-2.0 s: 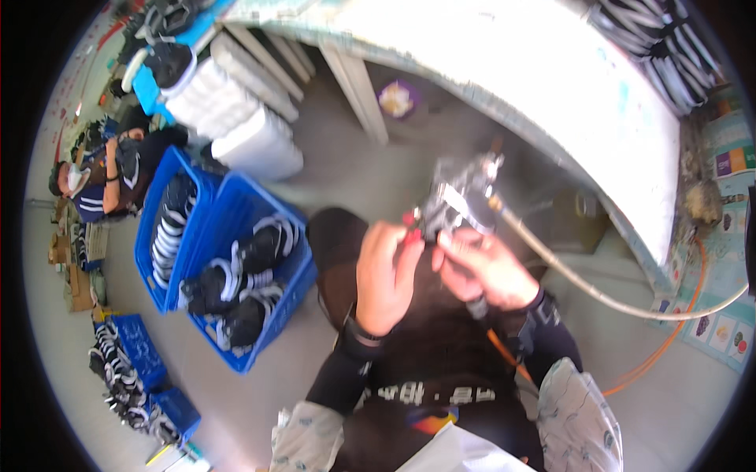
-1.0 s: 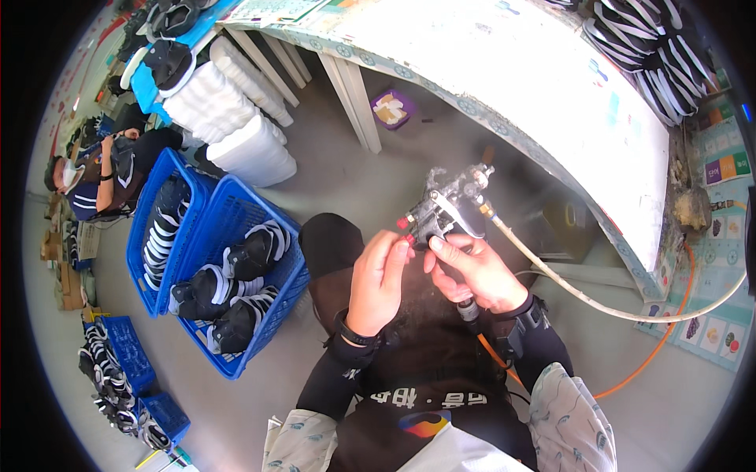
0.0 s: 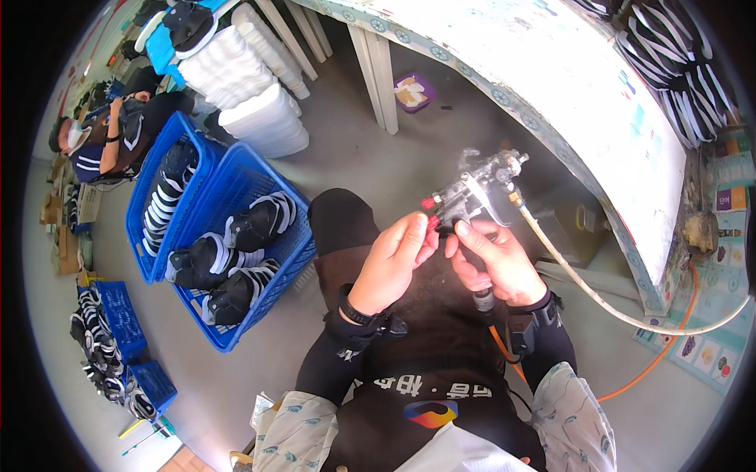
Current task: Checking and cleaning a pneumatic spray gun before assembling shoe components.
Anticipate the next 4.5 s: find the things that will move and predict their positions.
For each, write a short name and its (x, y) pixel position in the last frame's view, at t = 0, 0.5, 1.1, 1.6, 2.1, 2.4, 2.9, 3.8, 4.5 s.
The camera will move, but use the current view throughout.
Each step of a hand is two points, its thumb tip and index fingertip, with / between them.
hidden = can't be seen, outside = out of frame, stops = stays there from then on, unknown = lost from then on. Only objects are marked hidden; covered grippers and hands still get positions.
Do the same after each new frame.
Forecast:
metal spray gun with red knobs: (475, 191) (500, 195) (601, 171) (628, 176) (646, 181) (656, 184) (655, 186) stops
black and white shoe upper: (230, 300) (230, 300) (230, 300) (233, 295) (238, 298) (239, 299) (224, 289) (335, 159) (410, 161)
left hand: (417, 218)/(434, 240) (419, 220)/(430, 231) (242, 242)/(240, 246) (224, 308)/(213, 310) (223, 312)/(224, 312) (224, 313)/(225, 312) (206, 308)/(201, 312) (251, 189)/(262, 187) (309, 197)/(323, 180)
right hand: (458, 222)/(450, 251) (488, 224)/(485, 241) (585, 195)/(592, 165) unknown

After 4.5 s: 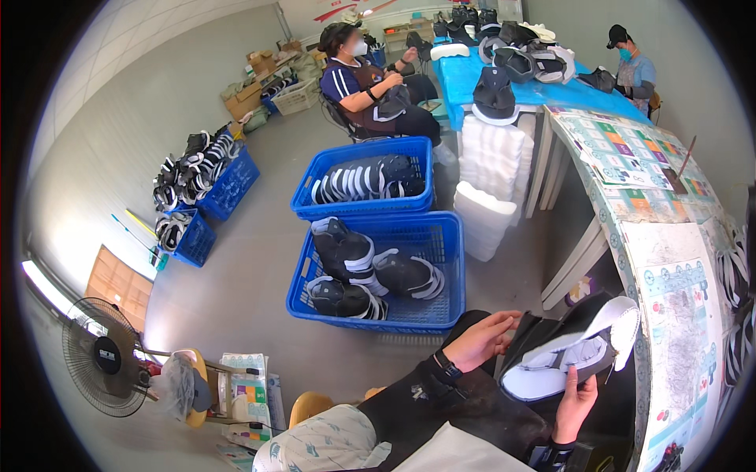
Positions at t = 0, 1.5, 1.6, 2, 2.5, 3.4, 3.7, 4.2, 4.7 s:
black and white shoe upper: (569, 348) hidden (541, 324) (542, 328) (540, 328) (537, 329) (563, 341) (580, 337) (597, 344)
right hand: (572, 368)/(571, 363) (597, 378)/(623, 347) (607, 381)/(632, 348) (617, 378)/(641, 349) (601, 385)/(626, 345) (583, 390)/(601, 365) (564, 375)/(577, 375) (577, 366)/(573, 377) (574, 368)/(563, 367)

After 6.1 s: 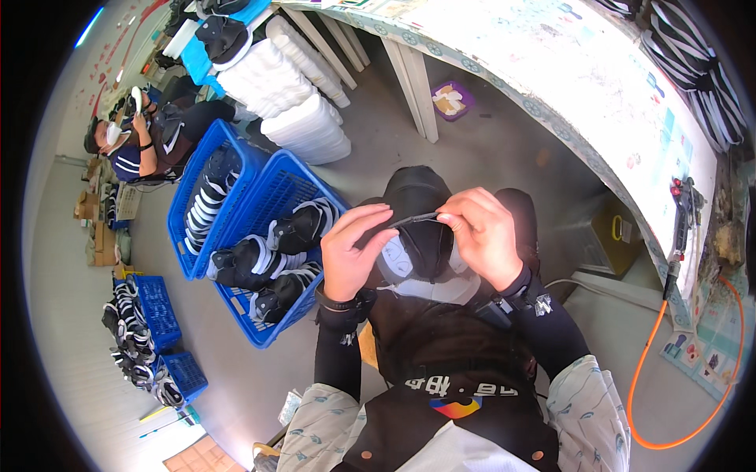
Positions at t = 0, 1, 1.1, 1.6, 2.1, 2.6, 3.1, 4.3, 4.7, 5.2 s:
metal spray gun with red knobs: (685, 198) (685, 198) (685, 198) (685, 198) (685, 198) (685, 198) (685, 198) (649, 94) (612, 54) (608, 62)
black and white shoe upper: (421, 238) (424, 245) (430, 244) (427, 243) (405, 118) (454, 124) (519, 11) (567, 5) outside outside
left hand: (395, 229)/(389, 208) (384, 212)/(387, 211) (385, 217)/(382, 213) (373, 200)/(386, 201) (374, 188)/(368, 154) (393, 143)/(377, 108) outside (554, 3)/outside (556, 3)/outside outside
right hand: (443, 212)/(447, 211) (458, 213)/(460, 208) (465, 212)/(466, 212) (443, 217)/(438, 176) (491, 172)/(492, 156) (478, 213)/(466, 198) (527, 87)/(519, 84) (663, 116)/(649, 90) (626, 65)/(617, 61) (626, 76)/(615, 69)

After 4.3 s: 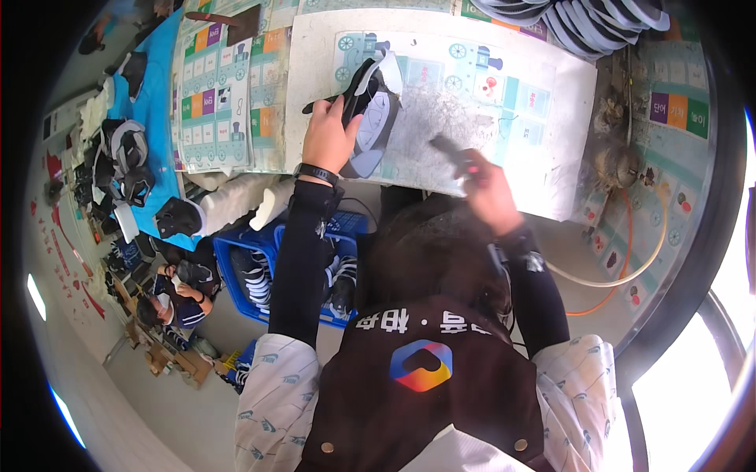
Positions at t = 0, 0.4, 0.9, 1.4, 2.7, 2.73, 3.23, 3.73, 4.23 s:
metal spray gun with red knobs: (458, 158) (419, 145) (419, 153) (454, 127) (430, 136) (427, 137) (443, 150) (377, 208) (407, 190)
black and white shoe upper: (369, 116) (363, 112) (358, 114) (348, 126) (355, 119) (352, 119) (342, 134) stops
left hand: (359, 114)/(342, 93) (361, 114)/(343, 94) (351, 124)/(337, 103) (326, 159)/(321, 146) (341, 150)/(328, 134) (339, 151)/(326, 135) (256, 193)/(283, 170) (272, 186)/(306, 151) (294, 227)/(309, 201)
right hand: (471, 176)/(457, 154) (430, 159)/(425, 146) (432, 166)/(427, 152) (466, 151)/(447, 143) (435, 153)/(430, 144) (432, 153)/(428, 145) (451, 165)/(444, 159) (402, 224)/(391, 218) (423, 211)/(413, 204)

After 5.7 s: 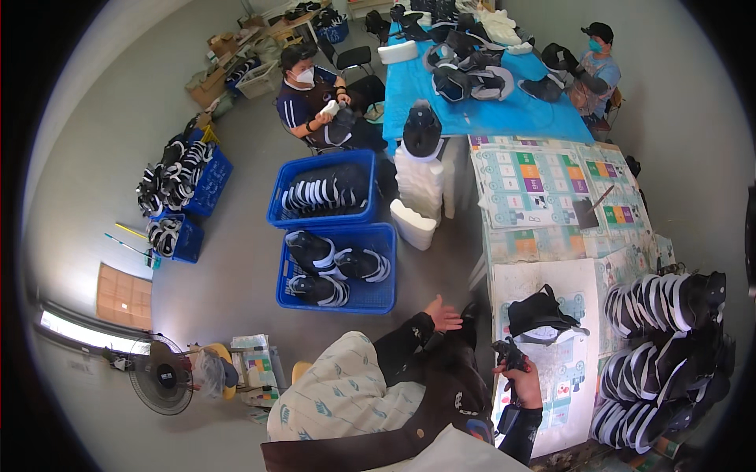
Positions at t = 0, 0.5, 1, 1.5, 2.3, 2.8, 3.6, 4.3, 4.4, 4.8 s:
metal spray gun with red knobs: (510, 356) (494, 344) (485, 350) (501, 352) (504, 351) (502, 341) (533, 358) (543, 379) (529, 380) (542, 374)
left hand: (437, 289)/(454, 303) (402, 305)/(407, 312) (413, 297)/(422, 306) (444, 266)/(472, 278) (516, 339)/(522, 329) (463, 300)/(443, 303) (496, 274)/(517, 286) unknown
right hand: (504, 368)/(501, 360) (491, 352)/(493, 346) (485, 360)/(482, 353) (497, 364)/(494, 356) (503, 345)/(506, 346) (496, 349)/(493, 346) (523, 375)/(523, 362) (528, 390)/(530, 385) (524, 390)/(527, 384) (529, 385)/(531, 382)

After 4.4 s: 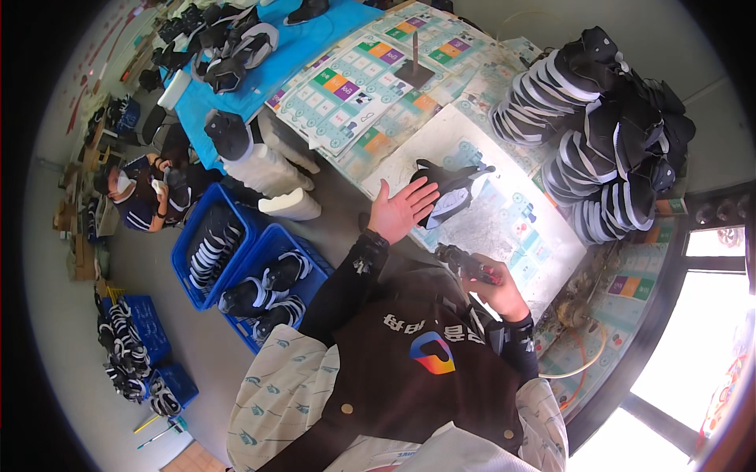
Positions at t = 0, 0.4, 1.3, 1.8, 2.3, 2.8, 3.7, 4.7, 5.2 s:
metal spray gun with red knobs: (467, 264) (476, 250) (587, 330) (482, 272) (470, 250) (472, 259) stops
left hand: (383, 173)/(427, 175) (380, 182)/(421, 182) (377, 190)/(407, 194) (395, 197)/(425, 204) (415, 211)/(427, 219) (477, 268)/(484, 258) (462, 268)/(469, 257) (458, 263)/(467, 251) (456, 262)/(465, 250)
right hand: (469, 277)/(468, 270) (471, 269)/(471, 265) (590, 330)/(582, 329) (488, 291)/(479, 281) (465, 270)/(462, 254) (466, 256)/(464, 246) (463, 266)/(461, 256) stops

